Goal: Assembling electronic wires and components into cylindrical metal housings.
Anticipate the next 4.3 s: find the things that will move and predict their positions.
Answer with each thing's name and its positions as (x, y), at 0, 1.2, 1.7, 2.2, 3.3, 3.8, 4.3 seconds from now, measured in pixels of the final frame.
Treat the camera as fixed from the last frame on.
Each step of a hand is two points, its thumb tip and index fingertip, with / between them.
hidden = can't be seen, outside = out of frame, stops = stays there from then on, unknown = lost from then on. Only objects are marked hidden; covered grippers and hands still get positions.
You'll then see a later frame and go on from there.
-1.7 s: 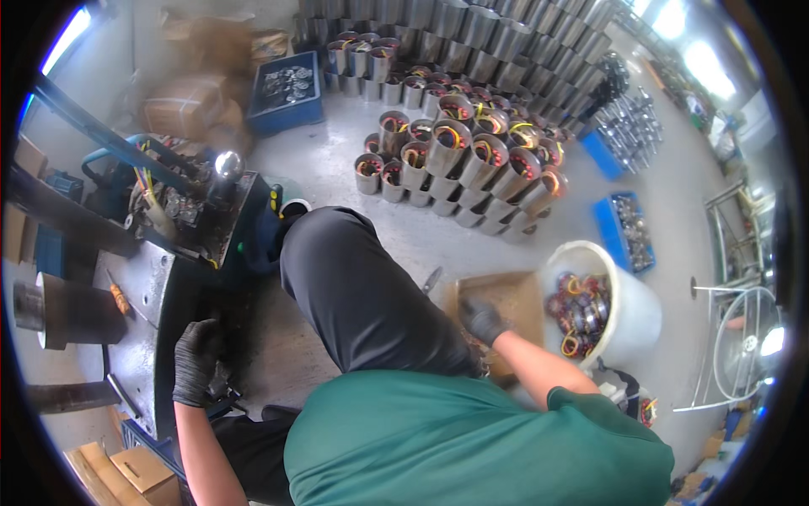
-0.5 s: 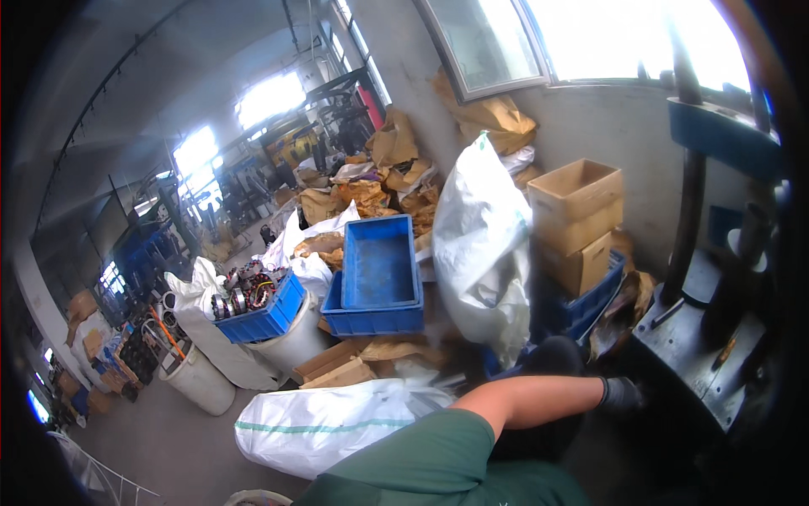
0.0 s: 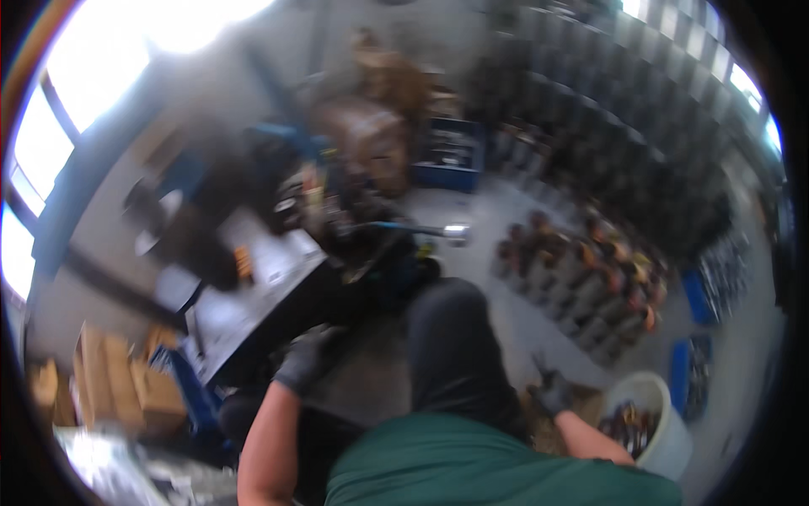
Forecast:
large metal scissors: (542, 372) (534, 350) hidden hidden (652, 386) (718, 343) (688, 347)
open cardboard box of wire scraps: (561, 417) (543, 373) (558, 377) (550, 356) stops
left hand: (332, 350)/(337, 335) (378, 318)/(388, 305) (458, 313)/(464, 301) (419, 286)/(424, 284) (483, 299)/(488, 287) (498, 287)/(501, 279) (482, 291)/(484, 279)
right hand: (529, 386)/(543, 376) (533, 364)/(539, 355) (579, 404)/(585, 401) (549, 404)/(552, 402) (634, 394)/(645, 389) (705, 354)/(721, 335) (677, 350)/(685, 343)

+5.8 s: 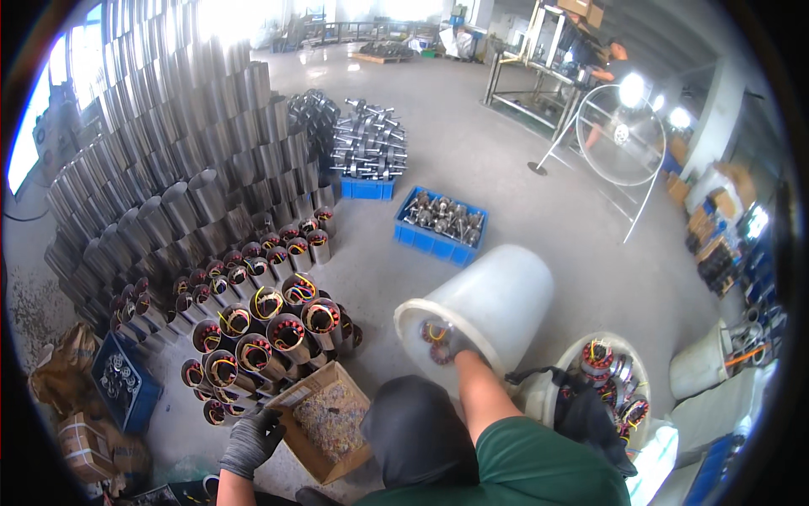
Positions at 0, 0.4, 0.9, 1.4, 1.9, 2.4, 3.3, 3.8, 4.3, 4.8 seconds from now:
large metal scissors: hidden (387, 366) (348, 334) (265, 407) (256, 418) (266, 428) (269, 408) (273, 425) (278, 433) (289, 421)
motor stator with coloured wires: (436, 335) (394, 350) (348, 379) (257, 426) (233, 437) (256, 442) (259, 428) (269, 437) (266, 434) (283, 431)
left hand: (283, 431)/(276, 415) (259, 458)/(250, 444) (256, 449)/(249, 435) (257, 436)/(242, 410) (246, 437)/(232, 416) (259, 449)/(250, 421) (266, 448)/(253, 431) (285, 454)/(280, 444) (290, 454)/(286, 449) (302, 445)/(290, 431)
right hand: (450, 330)/(451, 325) (402, 355)/(405, 346) (351, 346)/(354, 340) (246, 412)/(236, 398) (236, 428)/(223, 401) (253, 429)/(253, 423) (255, 399)/(251, 403) (258, 438)/(252, 423) (263, 445)/(259, 425) (277, 441)/(274, 417)

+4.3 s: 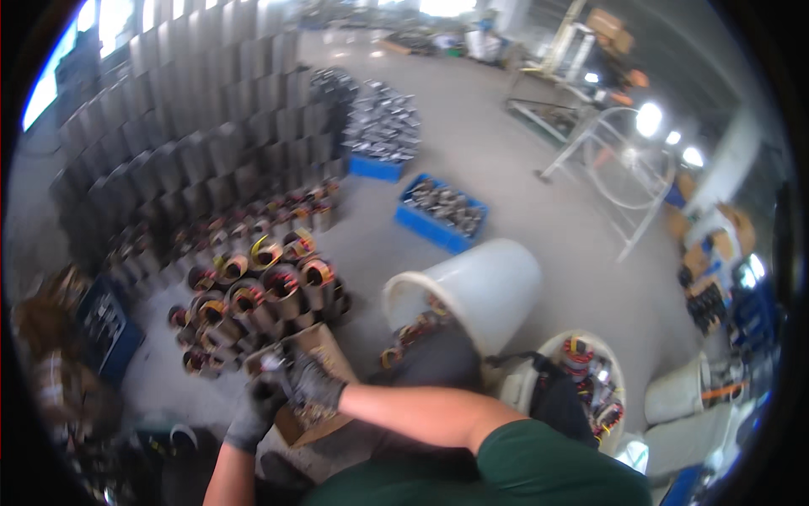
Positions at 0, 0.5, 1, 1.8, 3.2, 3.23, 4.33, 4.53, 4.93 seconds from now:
large metal scissors: (286, 367) (300, 358) (306, 338) (307, 348) (312, 334) (309, 335) (306, 342) (306, 340) (291, 358)
motor stator with coloured wires: (273, 366) (290, 368) (295, 362) (294, 366) (290, 363) (288, 363) (280, 391) (288, 390) (265, 389)
left hand: (290, 393)/(288, 386) (304, 388)/(297, 371) (289, 372)/(287, 364) (302, 379)/(300, 367) (272, 358)/(272, 340) (272, 360)/(274, 343) (268, 369)/(274, 370) (283, 373)/(283, 370) (256, 367)/(262, 369)
right hand: (266, 375)/(269, 354) (281, 375)/(286, 353) (294, 347)/(287, 345) (291, 366)/(294, 347) (291, 353)/(288, 340) (288, 359)/(285, 344) (288, 354)/(292, 336) (289, 350)/(292, 332) (278, 381)/(280, 362)

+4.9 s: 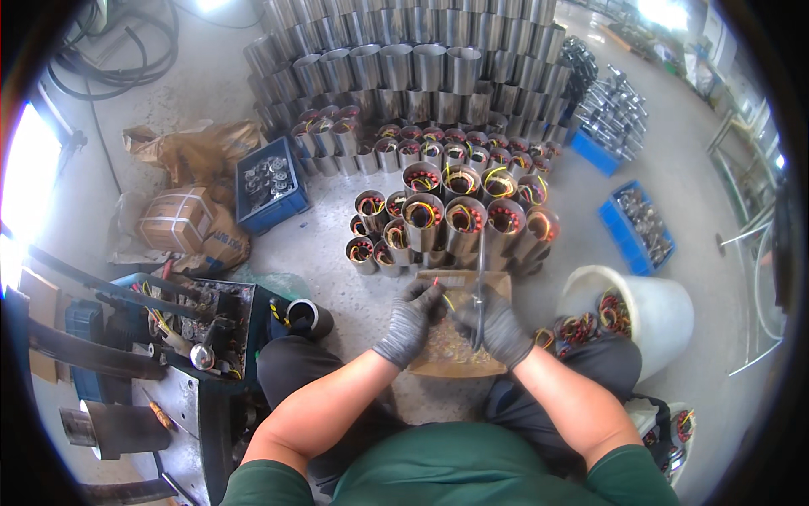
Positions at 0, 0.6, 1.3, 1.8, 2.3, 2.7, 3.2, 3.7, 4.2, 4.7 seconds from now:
large metal scissors: (480, 293) (464, 316) (468, 330) (458, 328) (452, 344) (457, 340) (463, 335) (521, 272) (629, 203) hidden
motor stator with coloured wires: (435, 311) (433, 320) (431, 326) (431, 320) (429, 322) (436, 330) (442, 330) (360, 294) hidden hidden
left hand: (440, 286)/(442, 291) (450, 300)/(449, 302) (441, 300)/(440, 303) (440, 302)/(437, 301) (441, 297)/(438, 304) (443, 306)/(442, 309) (449, 316)/(447, 316) (348, 311)/(350, 300) (288, 426)/(289, 426) (282, 399)/(285, 390)
right hand: (457, 310)/(465, 292) (455, 329)/(454, 326) (458, 340)/(458, 325) (450, 338)/(449, 330) (448, 357)/(444, 366) (448, 353)/(445, 346) (457, 344)/(453, 342) (496, 281)/(495, 283) (627, 187)/(613, 176) (592, 289)/(594, 282)

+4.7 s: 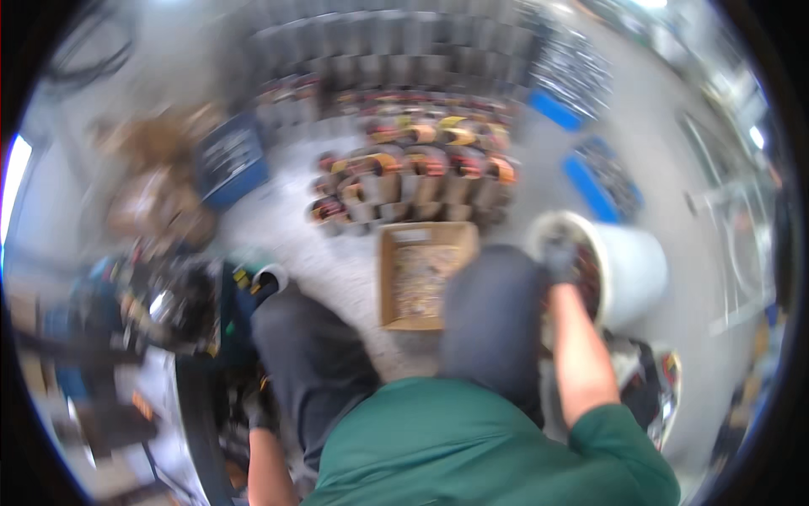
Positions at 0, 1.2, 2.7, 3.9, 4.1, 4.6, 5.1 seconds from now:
large metal scissors: hidden hidden (483, 211) (465, 226) (466, 238) (485, 208) (472, 220)
motor stator with coloured wires: hidden hidden (427, 225) (433, 237) (445, 250) (464, 233) (450, 243)
left hand: (257, 378)/(259, 368) (206, 260)/(208, 248) (428, 236)/(414, 214) (423, 245)/(428, 238) (431, 262)/(437, 250) (369, 208)/(366, 197) (425, 228)/(427, 209)
right hand: (555, 235)/(557, 228) (506, 304)/(520, 299) (461, 206)/(459, 199) (456, 215)/(428, 215) (452, 218)/(430, 222) (476, 206)/(460, 212) (450, 222)/(452, 208)

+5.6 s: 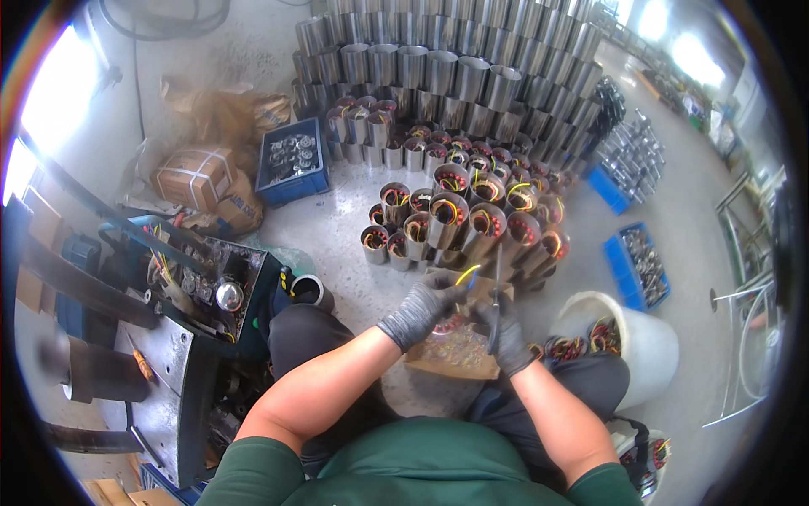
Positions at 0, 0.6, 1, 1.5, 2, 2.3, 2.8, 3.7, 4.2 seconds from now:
large metal scissors: (496, 301) (479, 314) (473, 321) (470, 327) (473, 322) (464, 333) (461, 331) stops
motor stator with coloured wires: (447, 321) (431, 323) (434, 315) (430, 320) (430, 328) (441, 327) (431, 327) (433, 323) (429, 332)
left hand: (465, 289)/(470, 283) (458, 296)/(457, 294) (449, 287)/(449, 281) (443, 291)/(438, 283) (449, 306)/(444, 300) (457, 302)/(456, 297) (451, 298)/(450, 297) (449, 296)/(449, 294) (452, 306)/(449, 303)
right hand: (481, 302)/(488, 291) (468, 326)/(467, 319) (472, 336)/(468, 331) (467, 336)/(460, 330) (465, 325)/(461, 323) (460, 335)/(458, 338) (457, 331)/(452, 334) (471, 316)/(460, 327) (464, 316)/(449, 321)

